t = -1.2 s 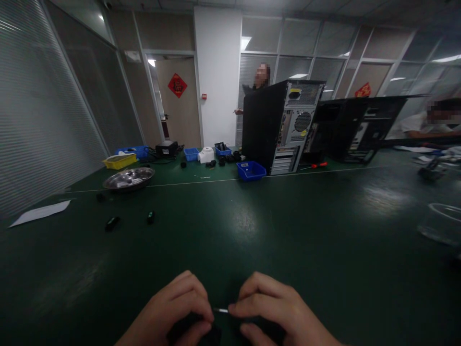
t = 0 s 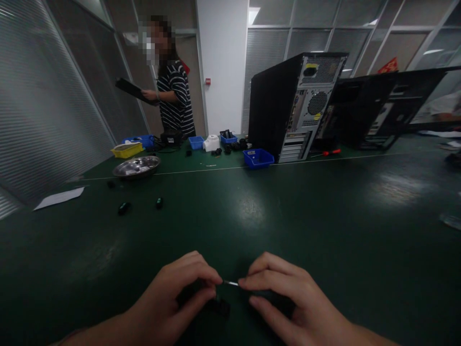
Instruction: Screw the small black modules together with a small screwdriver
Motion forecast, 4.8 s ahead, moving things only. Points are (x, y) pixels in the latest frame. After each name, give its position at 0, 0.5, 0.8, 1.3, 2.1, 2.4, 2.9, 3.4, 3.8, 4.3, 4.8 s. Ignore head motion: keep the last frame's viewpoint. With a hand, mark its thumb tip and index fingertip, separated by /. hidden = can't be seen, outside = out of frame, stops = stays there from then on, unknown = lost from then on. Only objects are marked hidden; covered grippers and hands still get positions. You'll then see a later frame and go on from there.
small screwdriver with dark green handle: (251, 289) (253, 291) (253, 291) (253, 292) (251, 291) (251, 295) (250, 301) (252, 299) (253, 284) (253, 287) (255, 291)
small black module: (218, 306) (222, 307) (222, 305) (223, 305) (194, 236) (140, 197) (136, 206) stops
small black module: (159, 203) (159, 203) (159, 203) (159, 203) (159, 203) (159, 203) (159, 203) (175, 230) (218, 290) (221, 288) (219, 286)
left hand: (209, 287)/(223, 290) (210, 293)/(222, 305) (213, 290)/(222, 303) (209, 295)/(223, 305) (187, 241)/(193, 239) (145, 199)/(141, 202) (153, 206)/(143, 199) (182, 233)/(190, 224) (208, 311)/(231, 290) (212, 298)/(227, 287) (211, 293)/(227, 284)
right hand: (256, 299)/(236, 294) (256, 300)/(236, 295) (257, 302)/(237, 297) (256, 302)/(236, 297) (256, 301)/(236, 296) (255, 304)/(235, 299) (254, 311)/(234, 308) (255, 308)/(235, 304) (255, 294)/(237, 289) (255, 293)/(238, 293) (257, 300)/(238, 299)

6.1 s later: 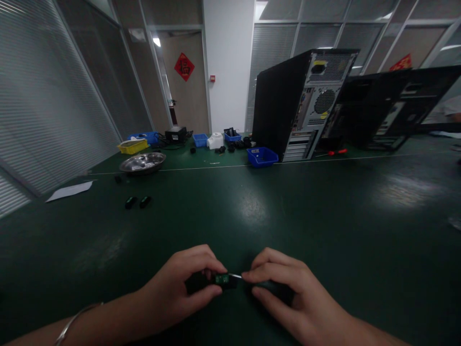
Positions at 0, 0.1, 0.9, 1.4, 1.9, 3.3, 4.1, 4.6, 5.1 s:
small screwdriver with dark green handle: (255, 283) (255, 280) (255, 280) (256, 279) (255, 281) (257, 298) (260, 260) (247, 271) (246, 276)
small black module: (223, 280) (221, 278) (225, 284) (229, 291) (218, 309) (216, 293) (218, 295) (218, 293) (218, 297)
tiny green circuit board: (222, 279) (221, 277) (224, 284) (231, 291) (219, 311) (231, 277) (231, 277) (228, 277) (225, 276)
left hand: (217, 289)/(230, 279) (216, 291)/(229, 274) (210, 298)/(225, 298) (212, 312)/(231, 306) outside/(232, 292) (221, 312)/(220, 296) (218, 317)/(216, 297) (216, 321)/(216, 299) (218, 323)/(217, 299)
right hand: (256, 289)/(241, 289) (257, 287)/(241, 286) (256, 286)/(240, 282) (255, 285)/(239, 281) (256, 288)/(240, 284) (265, 306)/(248, 309) (262, 270)/(255, 266) (238, 280)/(235, 272) (230, 287)/(224, 279)

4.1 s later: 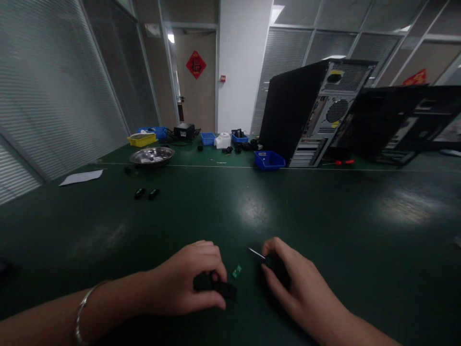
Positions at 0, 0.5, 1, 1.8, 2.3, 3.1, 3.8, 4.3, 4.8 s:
small screwdriver with dark green handle: (267, 259) (253, 269) (254, 273) (240, 290) (232, 292) (237, 287) (252, 275) (251, 283) (250, 287)
small black module: (224, 289) (221, 289) (219, 293) (220, 293) (221, 299) (222, 295) (184, 207) (163, 194) (168, 193)
tiny green circuit board: (237, 271) (235, 272) (234, 271) hidden hidden hidden (187, 206) hidden hidden
left hand: (225, 309)/(224, 290) (224, 312)/(224, 292) (227, 314)/(225, 292) (223, 311)/(220, 294) (224, 310)/(218, 294) (224, 309)/(217, 293) (191, 213)/(195, 204) (171, 195)/(169, 188) (144, 190)/(144, 185)
right hand: (268, 269)/(262, 265) (244, 277)/(242, 268) (237, 282)/(233, 274) (226, 311)/(217, 304) (232, 306)/(218, 298) (229, 311)/(216, 300) (239, 276)/(231, 281) (237, 289)/(229, 291) (239, 297)/(233, 298)

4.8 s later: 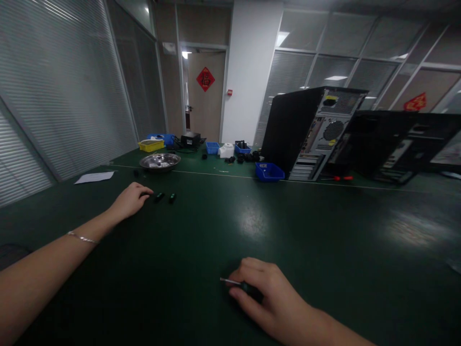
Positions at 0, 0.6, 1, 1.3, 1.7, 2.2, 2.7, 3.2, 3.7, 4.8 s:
small screwdriver with dark green handle: (243, 285) (250, 263) (248, 266) (240, 269) (237, 271) (238, 273) (237, 271) (239, 270) (248, 261) (246, 264)
small black module: (145, 195) (230, 264) (227, 263) (225, 263) (226, 266) (228, 265) (229, 262) (230, 262) (226, 258) (223, 263)
left hand: (151, 193)/(151, 188) (221, 275)/(233, 268) (219, 272)/(227, 267) (217, 272)/(226, 268) (218, 275)/(228, 271) (219, 276)/(227, 270) (221, 273)/(229, 267) (221, 274)/(227, 265) (219, 274)/(226, 257) (219, 277)/(226, 269)
right hand: (233, 293)/(227, 295) (244, 261)/(232, 261) (247, 266)/(240, 270) (245, 271)/(238, 276) (243, 273)/(240, 280) (244, 278)/(226, 270) (243, 277)/(225, 270) (241, 273)/(224, 265) (246, 264)/(231, 260) (244, 264)/(232, 265)

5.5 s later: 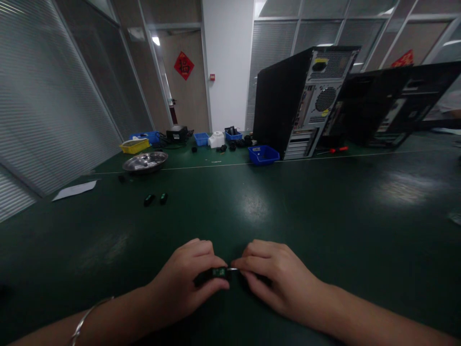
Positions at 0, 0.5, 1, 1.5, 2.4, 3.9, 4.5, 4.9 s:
small screwdriver with dark green handle: (241, 270) (239, 271) (238, 270) (239, 270) (238, 275) (243, 275) (248, 265) (249, 264)
small black module: (220, 273) (220, 273) (221, 272) (220, 272) (219, 274) (220, 273) (214, 259) (215, 273)
left hand: (222, 282)/(227, 276) (224, 280)/(230, 274) (226, 278)/(233, 275) (227, 281)/(233, 277) (225, 277)/(230, 272) (225, 278)/(230, 271) (214, 267)/(219, 268) (203, 266)/(226, 272)
right hand: (244, 275)/(230, 276) (242, 276)/(228, 277) (241, 275)/(227, 277) (241, 276)/(228, 278) (243, 278)/(233, 282) (242, 278)/(236, 292) (246, 267)/(239, 277) (245, 266)/(238, 275)

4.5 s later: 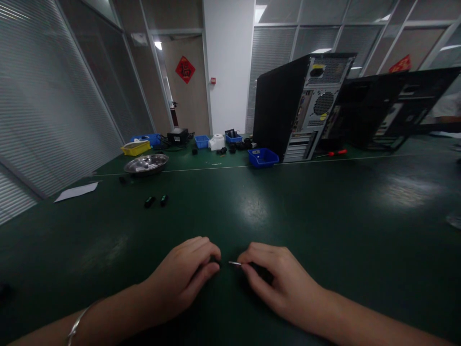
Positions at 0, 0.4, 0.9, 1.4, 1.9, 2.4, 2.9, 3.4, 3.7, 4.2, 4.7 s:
small screwdriver with dark green handle: (248, 266) (249, 265) (241, 271) (239, 267) (237, 264) stops
small black module: (214, 260) (215, 274) (221, 269) (222, 266) (223, 264) stops
left hand: (214, 268)/(219, 269) (203, 267)/(226, 274) (212, 273)/(228, 273) (222, 271)/(231, 266) (224, 270)/(231, 267) (226, 266)/(231, 266) (226, 267)/(230, 264) (222, 266)/(229, 259) (223, 268)/(230, 261) (225, 267)/(230, 263) (226, 268)/(231, 265)
right hand: (246, 268)/(239, 278) (245, 267)/(237, 276) (244, 276)/(237, 283) (244, 272)/(234, 277) (243, 271)/(233, 275) (243, 269)/(235, 272) (242, 264)/(235, 266) (244, 268)/(233, 272) (243, 269)/(232, 272) (242, 267)/(231, 269) (241, 266)/(230, 267)

